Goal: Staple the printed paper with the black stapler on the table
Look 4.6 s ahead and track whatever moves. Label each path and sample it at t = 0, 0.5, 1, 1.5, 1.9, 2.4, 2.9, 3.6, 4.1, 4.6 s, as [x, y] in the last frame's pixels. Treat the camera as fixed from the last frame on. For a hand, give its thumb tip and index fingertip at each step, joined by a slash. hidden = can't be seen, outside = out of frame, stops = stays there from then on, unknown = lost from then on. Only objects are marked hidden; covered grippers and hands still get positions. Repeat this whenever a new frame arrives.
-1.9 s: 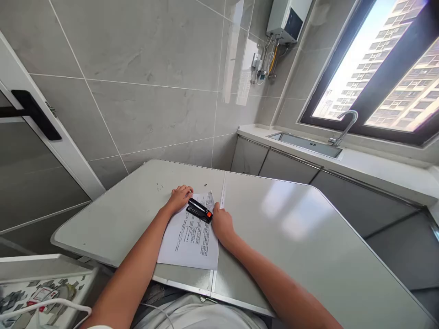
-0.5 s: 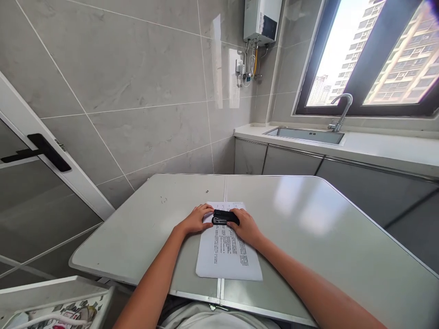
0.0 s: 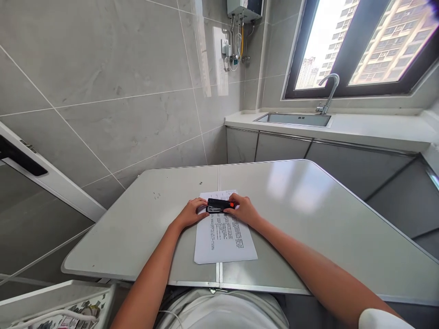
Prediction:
small strip of staples: hidden hidden hidden hidden hidden [201, 203] [225, 197] [249, 191] [249, 187] [250, 183]
small strip of staples: [201, 183] [201, 183] [201, 183] [201, 183] [201, 183] [201, 183] [201, 183] [201, 183] [201, 188] [200, 194]
left hand: [209, 214]/[211, 208] [208, 215]/[209, 207] [208, 216]/[209, 201] [203, 205]/[209, 201] [194, 193]/[196, 193] [201, 202]/[205, 201] [210, 227]/[218, 215] [202, 197]/[202, 199] [200, 190]/[205, 185] [199, 197]/[203, 193]
right hand: [225, 210]/[229, 204] [224, 208]/[233, 209] [221, 212]/[218, 204] [221, 218]/[211, 219] [224, 208]/[225, 201] [225, 211]/[226, 204] [216, 228]/[205, 229] [254, 193]/[247, 193] [252, 192]/[246, 184] [241, 192]/[240, 193]

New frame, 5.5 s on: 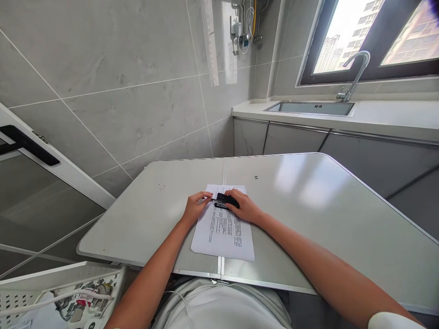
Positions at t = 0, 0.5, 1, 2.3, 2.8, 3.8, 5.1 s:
black stapler with orange button: [226, 201] [227, 201] [226, 201] [226, 213] [236, 191] [244, 189] [242, 188]
left hand: [211, 198]/[213, 197] [213, 200]/[214, 199] [213, 201]/[215, 200] [218, 213]/[219, 203] [210, 197]/[213, 197] [216, 210]/[220, 203] [217, 210]/[219, 204]
right hand: [227, 204]/[224, 196] [227, 204]/[224, 196] [227, 204]/[224, 196] [226, 215]/[221, 209] [239, 190]/[237, 182] [249, 190]/[238, 184] [248, 189]/[236, 186]

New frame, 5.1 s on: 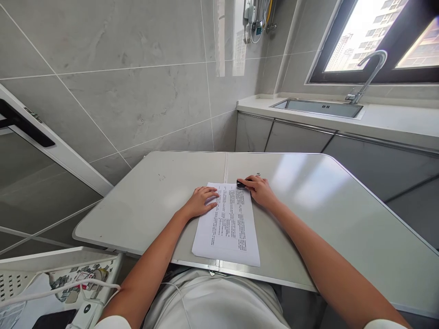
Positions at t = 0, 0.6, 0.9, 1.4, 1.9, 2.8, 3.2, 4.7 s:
black stapler with orange button: [244, 184] [243, 185] [246, 183] [234, 189] [246, 199] [201, 199] stops
printed white paper: [227, 224] [227, 224] [227, 224] [227, 224] [246, 224] [262, 222] [262, 222] [205, 225]
left hand: [217, 204]/[219, 198] [217, 204]/[219, 198] [217, 204]/[219, 198] [210, 192]/[212, 188] [205, 190]/[209, 191] [206, 191]/[209, 193] [206, 191]/[209, 193] [191, 183]/[190, 185]
right hand: [249, 185]/[238, 181] [249, 190]/[235, 186] [252, 189]/[244, 177] [237, 192]/[237, 187] [249, 206]/[247, 200] [285, 175]/[287, 183] [269, 179]/[267, 182] [209, 197]/[199, 193]

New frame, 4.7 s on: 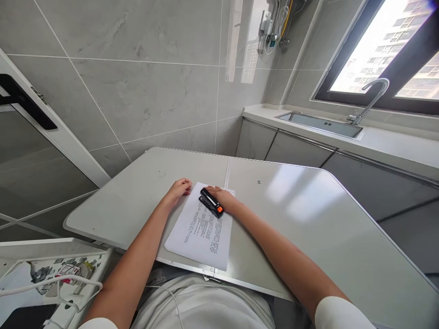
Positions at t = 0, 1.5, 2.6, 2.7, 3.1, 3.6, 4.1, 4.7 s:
printed white paper: [202, 227] [195, 221] [195, 221] [195, 221] [195, 221] [193, 222] [192, 223] [208, 221]
small strip of staples: [259, 182] [207, 178] [202, 180] [202, 180] [202, 180] [202, 180] [202, 180] hidden
left hand: [193, 183]/[192, 185] [185, 186]/[187, 187] stops
right hand: [210, 199]/[200, 194] [211, 179]/[207, 177] [271, 191]/[273, 199] [268, 191]/[270, 197] [228, 191]/[223, 189] [222, 192]/[221, 190] [216, 206]/[218, 194] [231, 202]/[231, 202]

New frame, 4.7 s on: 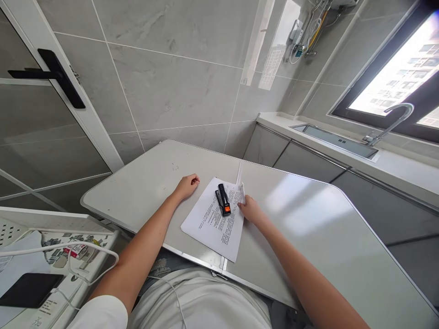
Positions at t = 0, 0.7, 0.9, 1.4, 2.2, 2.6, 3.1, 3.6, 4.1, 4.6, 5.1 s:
black stapler with orange button: [223, 200] [251, 202] [255, 201] [258, 201] [256, 202] [257, 204] [251, 205] [256, 202] [261, 209] [267, 209] [267, 209]
printed white paper: [217, 218] [250, 223] stops
left hand: [197, 184]/[199, 184] [219, 200]/[223, 193] [218, 203]/[222, 195] [223, 206]/[225, 200] [224, 205]/[226, 195] [224, 198]/[228, 194] [222, 198]/[225, 197] [220, 189]/[219, 188] [227, 204]/[228, 197] [226, 222]/[235, 209] [217, 188]/[215, 192]
right hand: [240, 203]/[240, 204] [238, 206]/[241, 200] [239, 209]/[237, 203] [247, 209]/[251, 208] [240, 209]/[239, 202] [243, 213]/[234, 209] [240, 215]/[231, 212] [247, 207]/[243, 202] [235, 214]/[240, 203] [231, 217]/[223, 218] [282, 195]/[281, 195]

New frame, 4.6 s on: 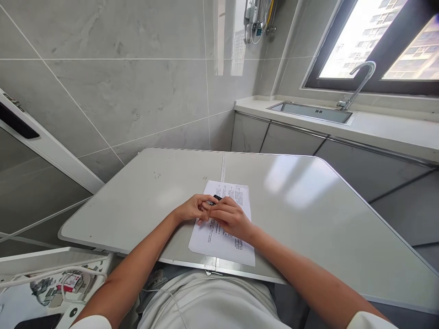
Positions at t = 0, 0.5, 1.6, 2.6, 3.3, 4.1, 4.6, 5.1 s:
black stapler with orange button: [217, 200] [217, 200] [217, 200] [217, 200] [217, 200] [226, 202] [232, 205] [266, 186]
left hand: [210, 220]/[219, 205] [200, 187]/[199, 192] [198, 185]/[201, 187] [206, 184]/[211, 182] [212, 205]/[212, 201] [209, 204]/[210, 202] [217, 211]/[220, 201] [217, 206]/[222, 199]
right hand: [214, 214]/[206, 217] [264, 179]/[264, 180] [261, 182]/[258, 180] [242, 191]/[236, 190] [241, 193]/[236, 192] [224, 206]/[221, 198] [222, 213]/[218, 204] [264, 189]/[262, 184]

